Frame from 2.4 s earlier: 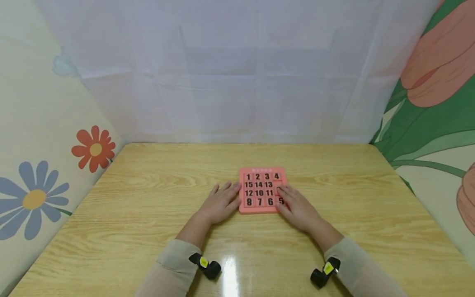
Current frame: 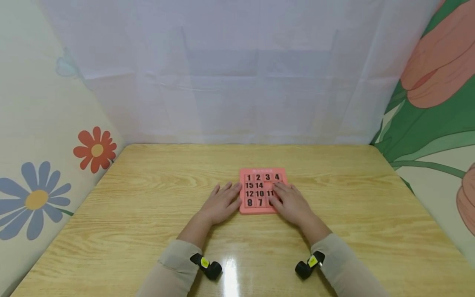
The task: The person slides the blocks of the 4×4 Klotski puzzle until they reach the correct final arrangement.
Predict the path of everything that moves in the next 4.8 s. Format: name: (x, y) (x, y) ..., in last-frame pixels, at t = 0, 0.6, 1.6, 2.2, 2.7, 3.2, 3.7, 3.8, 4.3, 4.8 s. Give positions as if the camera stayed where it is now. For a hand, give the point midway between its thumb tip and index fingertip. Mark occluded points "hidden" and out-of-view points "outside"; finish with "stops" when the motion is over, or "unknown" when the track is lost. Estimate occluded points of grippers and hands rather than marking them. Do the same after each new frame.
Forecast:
pink number 14 tile: (259, 186) (259, 186) hidden (267, 185) stops

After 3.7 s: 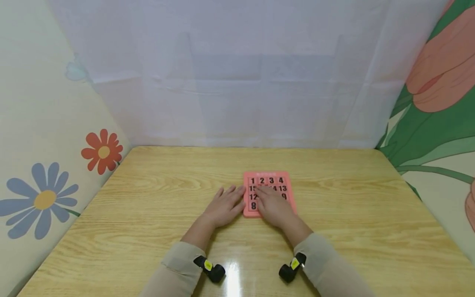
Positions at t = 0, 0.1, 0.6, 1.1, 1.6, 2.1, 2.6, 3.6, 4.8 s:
pink number 15 tile: (253, 189) (254, 189) (255, 189) (258, 189) (263, 189) stops

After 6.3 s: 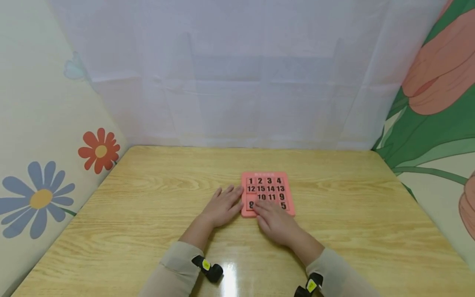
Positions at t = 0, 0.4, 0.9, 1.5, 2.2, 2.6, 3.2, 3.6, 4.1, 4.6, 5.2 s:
pink number 7 tile: hidden (262, 206) (262, 206) (262, 206) (262, 206) (262, 206) (262, 206) (259, 206) (256, 206) (253, 206) (252, 206)
right hand: (239, 209) (239, 215) (238, 211) (237, 206) (238, 205) (248, 207) (250, 210) (248, 211) (244, 211) (240, 211) (245, 210)

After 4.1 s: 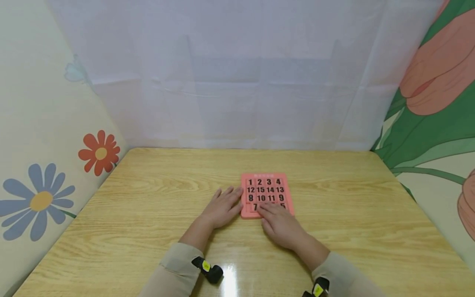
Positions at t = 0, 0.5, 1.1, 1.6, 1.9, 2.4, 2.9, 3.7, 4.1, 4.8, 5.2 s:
right hand: (244, 212) (240, 212) (245, 211) (254, 210) (254, 211) (251, 212) (252, 209) (266, 209) (266, 211) (261, 211) (257, 212)

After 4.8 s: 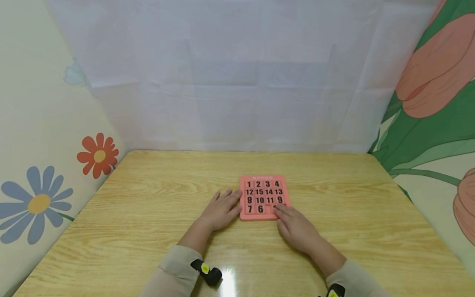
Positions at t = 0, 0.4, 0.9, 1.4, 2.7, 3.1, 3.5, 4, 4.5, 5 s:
right hand: (259, 213) (256, 214) (256, 212) (261, 202) (261, 206) (261, 209) unknown

